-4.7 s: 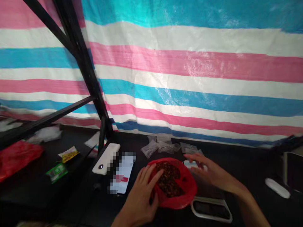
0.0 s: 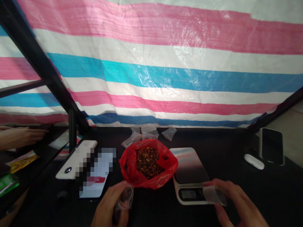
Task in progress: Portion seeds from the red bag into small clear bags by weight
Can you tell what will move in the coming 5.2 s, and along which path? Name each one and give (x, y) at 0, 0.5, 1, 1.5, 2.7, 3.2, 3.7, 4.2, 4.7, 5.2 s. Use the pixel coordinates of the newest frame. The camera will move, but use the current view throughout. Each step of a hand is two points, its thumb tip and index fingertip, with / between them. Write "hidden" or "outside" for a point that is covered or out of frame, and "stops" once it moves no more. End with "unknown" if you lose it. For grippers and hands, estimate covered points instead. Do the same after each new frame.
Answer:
small clear zip bag: (125, 198) (132, 163) (126, 167) (139, 151) (133, 153) (127, 151) (134, 156) (131, 153) (138, 151) (126, 159)
small clear plastic scoop cup: hidden hidden hidden (147, 148) hidden (148, 149) (137, 151) (149, 155) (160, 148) (153, 151)
left hand: (124, 200)/(125, 184) (135, 166)/(131, 150) (129, 169)/(123, 153) (141, 156)/(143, 142) (136, 150)/(135, 147) (132, 148)/(130, 143) (141, 155)/(137, 146) (136, 150)/(134, 143) (146, 145)/(146, 145) (130, 150)/(132, 147)

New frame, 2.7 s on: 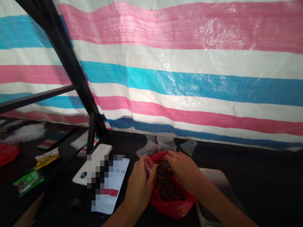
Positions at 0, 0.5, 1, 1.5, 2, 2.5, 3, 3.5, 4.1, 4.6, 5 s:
small clear zip bag: (149, 166) (144, 164) (151, 171) (148, 167) (156, 168) (143, 175) (147, 171) (155, 175) (141, 178) (137, 179) (139, 177)
small clear plastic scoop cup: hidden (167, 164) (156, 168) (168, 172) (181, 166) (173, 168) (164, 171) (161, 171) (161, 173) (161, 175) (161, 176)
left hand: (153, 164)/(151, 159) (150, 161)/(146, 154) (158, 171)/(153, 159) (155, 165)/(151, 155) (166, 162)/(165, 160) (148, 165)/(150, 161) (155, 166)/(150, 156) (164, 173)/(161, 163) (149, 166)/(146, 166) (144, 167)/(142, 166) (147, 167)/(142, 162)
right hand: (172, 167)/(164, 163) (165, 168)/(160, 163) (162, 169)/(147, 162) (171, 176)/(166, 173) (189, 169)/(179, 168) (166, 176)/(158, 171) (167, 174)/(161, 172) (167, 173)/(151, 169) (168, 174)/(160, 170) (162, 185)/(153, 181) (160, 180)/(152, 176)

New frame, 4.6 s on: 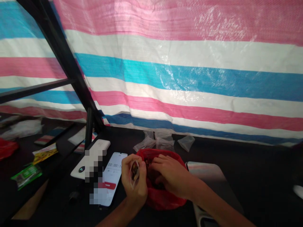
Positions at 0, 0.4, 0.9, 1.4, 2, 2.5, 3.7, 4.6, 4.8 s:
small clear zip bag: (134, 172) (136, 171) (149, 165) (147, 161) (146, 158) (135, 161) (143, 159) (157, 163) (156, 164)
small clear plastic scoop cup: (159, 168) (158, 170) (158, 159) (162, 151) (169, 155) hidden (162, 157) (166, 154) (167, 152)
left hand: (142, 161)/(140, 160) (145, 161)/(140, 156) (160, 162)/(152, 152) (158, 158)/(151, 152) (151, 159)/(146, 146) (141, 159)/(136, 150) (147, 158)/(144, 147) (162, 166)/(158, 150) (160, 166)/(155, 149)
right hand: (159, 178)/(151, 174) (157, 173)/(150, 170) (161, 162)/(150, 155) (164, 154)/(157, 149) (173, 156)/(167, 157) (157, 160)/(154, 160) (167, 160)/(161, 157) (169, 157)/(160, 158) (169, 155)/(162, 154)

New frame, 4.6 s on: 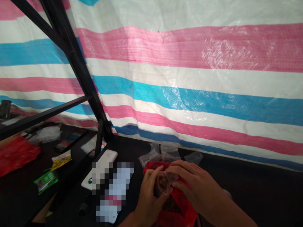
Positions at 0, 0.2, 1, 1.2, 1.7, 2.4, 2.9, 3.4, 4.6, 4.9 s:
small clear zip bag: (162, 183) (162, 185) (155, 183) (159, 179) (165, 183) (164, 201) (170, 203) outside outside outside
small clear plastic scoop cup: (172, 177) (173, 176) hidden hidden hidden hidden (165, 180) stops
left hand: (167, 187)/(164, 169) (166, 186)/(161, 167) (159, 183)/(151, 169) (163, 184)/(154, 166) (162, 193)/(159, 177) (169, 196)/(167, 202) (164, 215)/(165, 192) (151, 220)/(153, 201) (149, 223)/(152, 209) (148, 222)/(153, 211)
right hand: (174, 180)/(165, 180) (175, 179)/(167, 176) (164, 189)/(161, 194) (173, 179)/(170, 186) (173, 180)/(169, 177) (170, 194)/(169, 180) (178, 203)/(175, 186) (227, 206)/(219, 199) unknown

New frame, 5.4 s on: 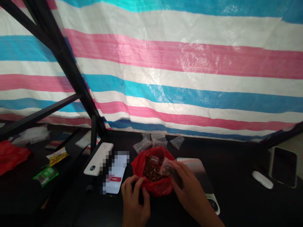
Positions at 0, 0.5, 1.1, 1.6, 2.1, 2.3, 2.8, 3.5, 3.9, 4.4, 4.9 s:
small clear zip bag: (171, 172) (179, 170) (195, 173) (195, 173) (194, 171) (192, 168) (168, 167) (195, 175) stops
left hand: (141, 187)/(144, 179) (139, 187)/(143, 180) (142, 188)/(146, 181) (143, 186)/(148, 182) (141, 186)/(147, 182) (141, 187)/(147, 182) (139, 188)/(145, 183) (140, 187)/(145, 183) (142, 188)/(148, 185) (170, 172)/(172, 169) (174, 163)/(175, 162)
right hand: (174, 176)/(168, 162) (179, 174)/(178, 163) (227, 182)/(227, 174) (226, 183)/(223, 179) (193, 172)/(195, 161) (192, 170)/(191, 162) (169, 171)/(164, 161) (224, 183)/(227, 172) (222, 183)/(222, 174) (230, 183)/(227, 178) (183, 156)/(180, 157)

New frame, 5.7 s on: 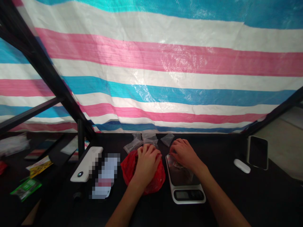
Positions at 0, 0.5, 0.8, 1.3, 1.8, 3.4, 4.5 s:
small clear zip bag: (182, 168) (184, 166) (181, 164) (180, 165) (181, 164) (189, 164) (183, 167)
left hand: (159, 155)/(160, 155) (145, 165)/(148, 165) (170, 149)/(169, 148) unknown
right hand: (172, 153)/(171, 154) (174, 150)/(173, 151) (180, 168)/(179, 157) (181, 170)/(179, 156) (182, 168)/(181, 156) (190, 167)/(191, 159) (185, 171)/(186, 162)

